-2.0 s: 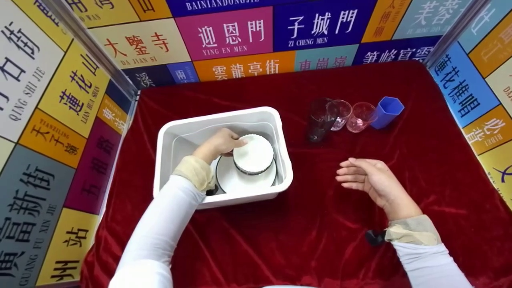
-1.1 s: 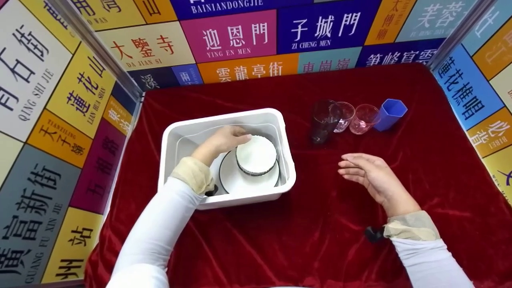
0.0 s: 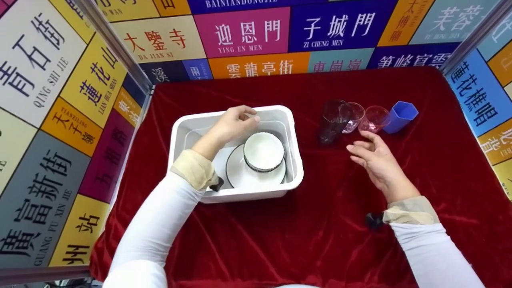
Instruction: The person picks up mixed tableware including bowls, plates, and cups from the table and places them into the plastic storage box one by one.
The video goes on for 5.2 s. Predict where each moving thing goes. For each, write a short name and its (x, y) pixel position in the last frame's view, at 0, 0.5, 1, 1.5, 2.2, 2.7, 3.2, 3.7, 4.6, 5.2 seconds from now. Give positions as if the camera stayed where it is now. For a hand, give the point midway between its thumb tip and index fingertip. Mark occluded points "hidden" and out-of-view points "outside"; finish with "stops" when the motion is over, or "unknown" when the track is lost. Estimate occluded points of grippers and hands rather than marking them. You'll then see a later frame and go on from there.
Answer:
tall smoky gray tumbler: (334, 122) (334, 122) (334, 122) (334, 122) (335, 121) (334, 121) (334, 124) (335, 124) (331, 118) (320, 119)
left hand: (264, 114) (272, 117) (279, 117) (283, 115) (287, 119) (289, 121) (289, 121) (291, 121) (305, 118) (315, 113)
right hand: (357, 135) (358, 132) (354, 126) (351, 119) (344, 111) (340, 109) (339, 113) (338, 112) (332, 105) (320, 108)

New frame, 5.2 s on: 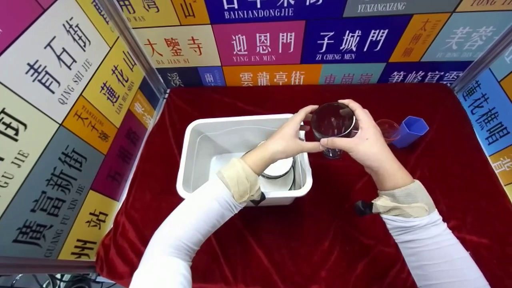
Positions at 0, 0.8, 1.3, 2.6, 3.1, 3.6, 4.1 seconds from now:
tall smoky gray tumbler: (333, 128) (325, 128) (320, 127) (283, 114) (269, 117) (255, 120) (241, 124)
left hand: (327, 123) (329, 125) (324, 123) (289, 108) (275, 111) (261, 112) (246, 116)
right hand: (332, 118) (326, 121) (328, 119) (315, 156) (309, 162) (306, 166) (305, 167)

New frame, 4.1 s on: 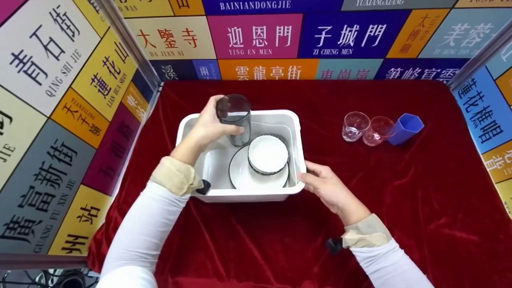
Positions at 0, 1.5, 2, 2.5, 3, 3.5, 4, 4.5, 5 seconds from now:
tall smoky gray tumbler: (235, 119) (221, 135) (222, 139) (223, 143) (222, 145) (224, 145) (230, 143) stops
left hand: (241, 112) (229, 129) (227, 135) (227, 139) (224, 140) (226, 139) (229, 135) (238, 132) (245, 129)

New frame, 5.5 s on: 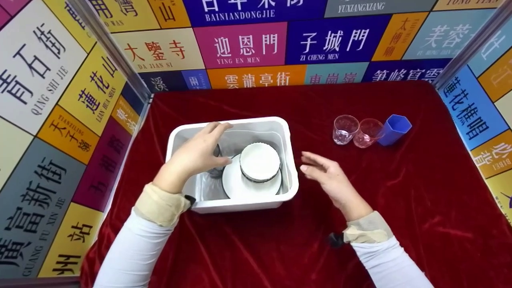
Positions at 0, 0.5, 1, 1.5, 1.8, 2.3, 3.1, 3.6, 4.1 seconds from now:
left hand: (237, 139) (244, 140) (249, 141) (257, 140) (261, 140) (261, 142) (263, 146) (274, 149) (279, 147)
right hand: (307, 157) (331, 142) (359, 136) (370, 134) (374, 133) (377, 129) (374, 124) (373, 124) (373, 129)

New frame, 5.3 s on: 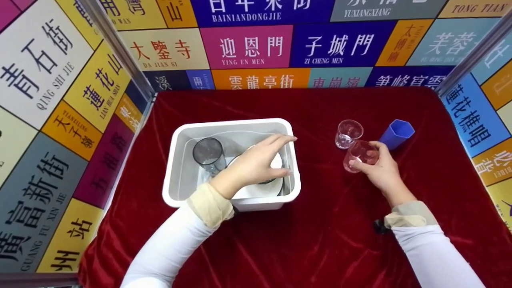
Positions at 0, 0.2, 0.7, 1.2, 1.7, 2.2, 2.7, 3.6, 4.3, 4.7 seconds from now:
pink translucent cup: (361, 156) (360, 157) (350, 157) (343, 156) (336, 159) (328, 162) (324, 162) (322, 162) (309, 153) (291, 143)
left hand: (298, 151) (299, 150) (304, 151) (310, 152) (316, 154) (324, 158) (328, 158) (328, 158) (315, 148) (297, 139)
right hand: (364, 148) (362, 149) (352, 150) (344, 150) (338, 152) (330, 156) (325, 158) (325, 156) (321, 160) (311, 169)

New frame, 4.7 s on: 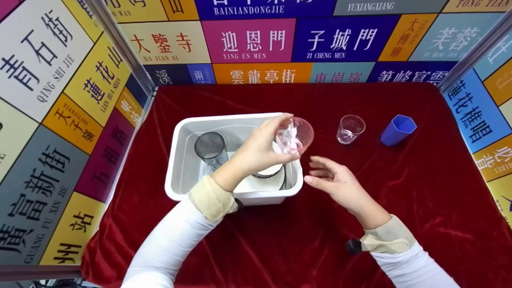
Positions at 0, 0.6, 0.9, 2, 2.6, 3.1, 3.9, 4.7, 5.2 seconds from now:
pink translucent cup: (294, 137) (263, 126) (241, 124) (214, 129) (213, 130) (213, 135) (212, 139) (213, 145) (214, 145)
left hand: (300, 133) (270, 121) (249, 119) (221, 123) (219, 124) (221, 127) (219, 133) (219, 142) (219, 143)
right hand: (313, 164) (301, 171) (296, 172) stops

